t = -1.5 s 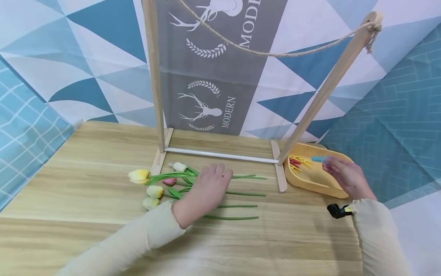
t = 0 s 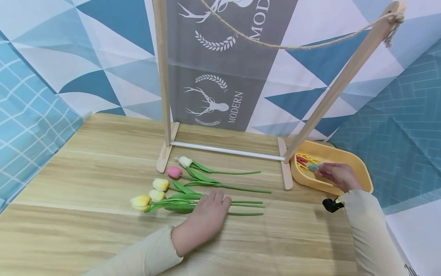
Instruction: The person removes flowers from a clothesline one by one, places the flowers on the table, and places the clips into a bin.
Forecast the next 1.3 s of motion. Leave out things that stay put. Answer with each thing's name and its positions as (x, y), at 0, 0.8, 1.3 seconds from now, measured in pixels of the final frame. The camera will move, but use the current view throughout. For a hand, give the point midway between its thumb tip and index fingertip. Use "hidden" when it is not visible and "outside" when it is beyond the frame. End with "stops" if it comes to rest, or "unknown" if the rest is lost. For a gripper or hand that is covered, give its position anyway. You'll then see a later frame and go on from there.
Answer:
yellow tulip with green stem: (191, 202) (194, 222) (192, 230)
left hand: (218, 209) (219, 231) (219, 231)

